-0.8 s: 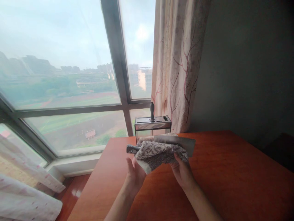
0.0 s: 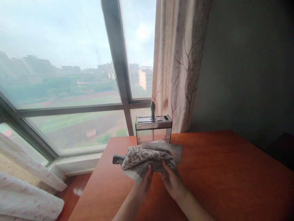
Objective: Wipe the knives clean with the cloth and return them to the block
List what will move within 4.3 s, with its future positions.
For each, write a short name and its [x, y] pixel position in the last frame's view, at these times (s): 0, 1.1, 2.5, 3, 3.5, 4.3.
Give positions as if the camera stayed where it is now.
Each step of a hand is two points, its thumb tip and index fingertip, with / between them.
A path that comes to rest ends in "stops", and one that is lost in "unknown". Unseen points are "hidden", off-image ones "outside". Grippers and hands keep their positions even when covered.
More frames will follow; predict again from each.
steel cleaver with black handle: [156, 147] [136, 143] [144, 163] [139, 165] [146, 170] [156, 162]
fluffy grey cloth: [146, 159] [126, 154] [131, 159] [115, 162] [124, 159] [139, 158]
left hand: [151, 164]/[151, 156] [123, 153]/[122, 145] [126, 150]/[130, 147] [108, 153]/[114, 147] [121, 152]/[123, 148] [139, 150]/[140, 147]
right hand: [164, 161]/[163, 151] [154, 168]/[153, 173] [151, 181]/[153, 188] [153, 179]/[148, 178] [156, 181]/[157, 192] [158, 181]/[156, 178]

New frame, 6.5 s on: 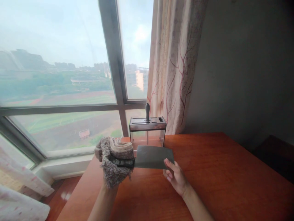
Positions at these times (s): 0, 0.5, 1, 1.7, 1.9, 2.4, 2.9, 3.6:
steel cleaver with black handle: [146, 157] [144, 159] [141, 171] [140, 160] [139, 160] [138, 161] [140, 163] [140, 166]
right hand: [167, 160]/[168, 165] [157, 170]/[159, 180] [152, 181]/[150, 184] [155, 170]/[156, 184] [155, 169]/[157, 186] [155, 169]/[157, 186] [152, 175]/[156, 187] [152, 178]/[154, 183]

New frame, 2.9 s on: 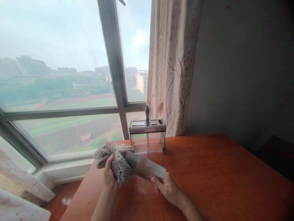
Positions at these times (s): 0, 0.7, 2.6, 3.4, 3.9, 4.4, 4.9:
steel cleaver with black handle: [141, 166] [141, 169] [140, 170] [140, 168] [138, 164] [138, 171] [134, 174]
fluffy grey cloth: [117, 163] [117, 162] [116, 161] [115, 161] [111, 163] [115, 162] [112, 162]
left hand: [116, 155]/[117, 151] [116, 155]/[116, 152] [113, 154]/[115, 151] [113, 155]/[114, 151] [107, 157]/[109, 151] [112, 155]/[115, 151] [110, 155]/[110, 154]
right hand: [153, 178]/[156, 191] [153, 181]/[154, 187] [153, 181]/[152, 187] [154, 178]/[153, 190] [155, 175]/[155, 190] [152, 182]/[152, 191] [148, 186]/[147, 191]

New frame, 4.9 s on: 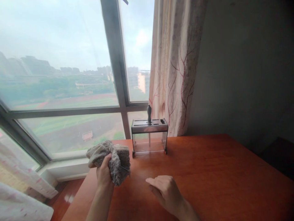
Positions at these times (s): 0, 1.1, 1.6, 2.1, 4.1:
steel cleaver with black handle: [136, 174] [143, 163] [142, 164] [142, 169] [147, 164]
fluffy grey cloth: [114, 161] hidden [116, 162] [122, 163] [133, 165]
right hand: [150, 186]/[149, 191] [164, 166]/[166, 173] [156, 175]/[159, 189] [152, 182]/[152, 192] [151, 182]/[151, 190]

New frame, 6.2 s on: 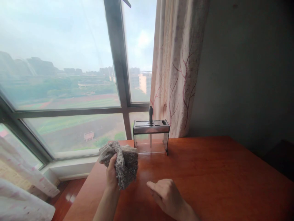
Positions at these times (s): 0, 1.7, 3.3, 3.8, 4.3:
steel cleaver with black handle: [139, 176] [142, 173] [137, 168] [138, 167] [147, 163]
fluffy grey cloth: [122, 163] [129, 163] [109, 165] hidden hidden
left hand: [119, 155]/[121, 152] [127, 155]/[129, 151] [96, 157]/[106, 146] unknown
right hand: [151, 191]/[146, 188] [152, 186]/[148, 182] [158, 178]/[156, 187] [161, 174]/[160, 183] [153, 182]/[153, 192]

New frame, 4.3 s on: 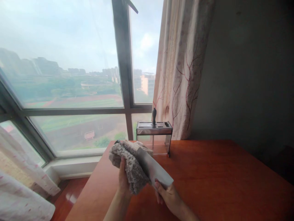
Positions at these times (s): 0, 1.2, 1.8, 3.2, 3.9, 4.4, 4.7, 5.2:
steel cleaver with black handle: [149, 164] [149, 161] [145, 162] [152, 146] [157, 121] [149, 108] [148, 111] [146, 113]
fluffy grey cloth: hidden [140, 169] [132, 167] [154, 177] [152, 175] [149, 174] stops
right hand: [155, 183]/[155, 193] [157, 183]/[157, 206] [155, 186]/[155, 208] [148, 139]/[152, 122] [151, 94]/[155, 83] [138, 82]/[140, 67] [137, 87]/[138, 73] [136, 90]/[140, 77]

